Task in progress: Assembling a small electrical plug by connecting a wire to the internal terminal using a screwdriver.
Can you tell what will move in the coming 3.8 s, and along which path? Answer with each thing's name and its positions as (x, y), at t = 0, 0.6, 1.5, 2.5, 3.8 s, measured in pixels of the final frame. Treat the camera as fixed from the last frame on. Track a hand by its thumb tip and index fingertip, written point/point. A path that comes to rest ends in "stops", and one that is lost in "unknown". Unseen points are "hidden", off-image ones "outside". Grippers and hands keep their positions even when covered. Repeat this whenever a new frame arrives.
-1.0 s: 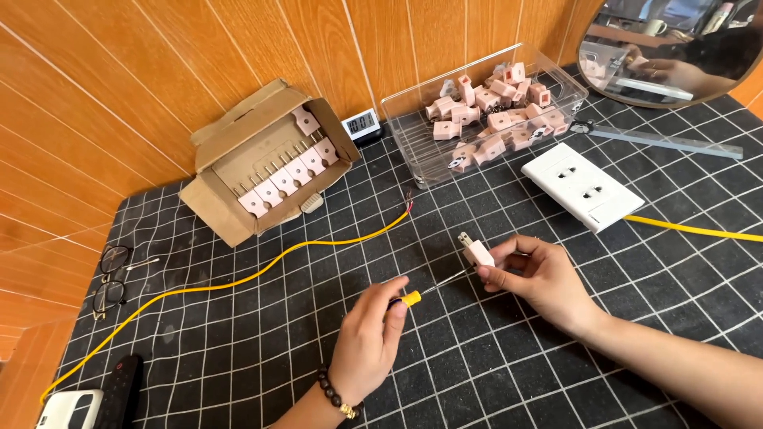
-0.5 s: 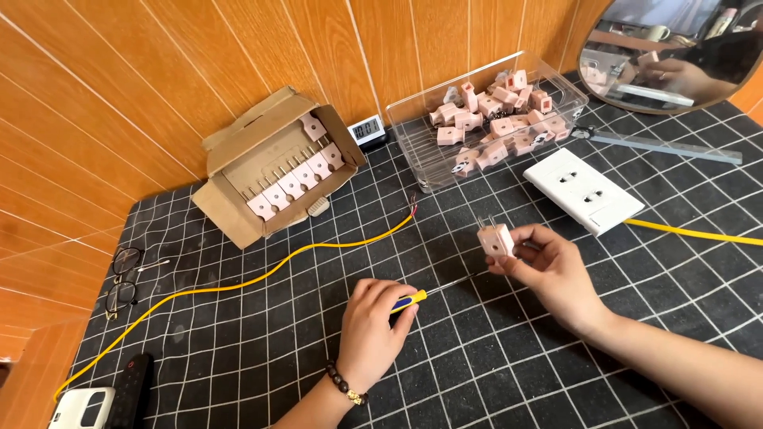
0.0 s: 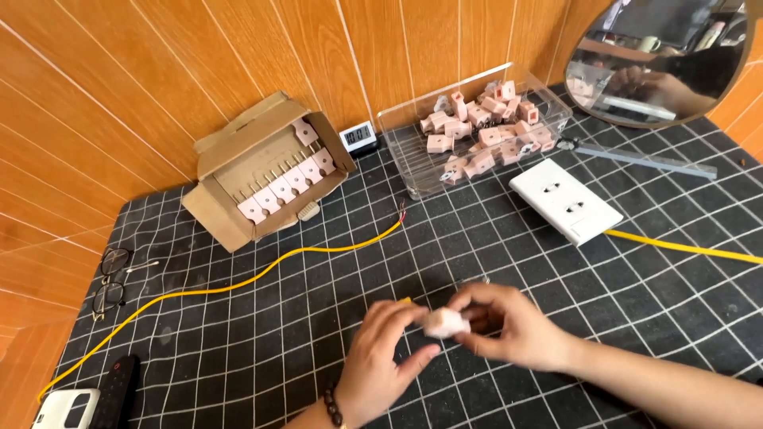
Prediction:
pink electrical plug: (446, 323) (267, 191) hidden (230, 176) (230, 176)
pink electrical plug: (440, 143) (440, 143) (440, 143) (440, 143) (479, 200)
left hand: (437, 348)/(426, 313) (283, 199)/(275, 173) (265, 195)/(257, 195) (380, 164)/(388, 162) (483, 210)/(470, 211)
right hand: (456, 343)/(448, 319) (451, 352)/(442, 340) (458, 349)/(450, 341) (461, 353)/(449, 342) (501, 252)/(477, 215)

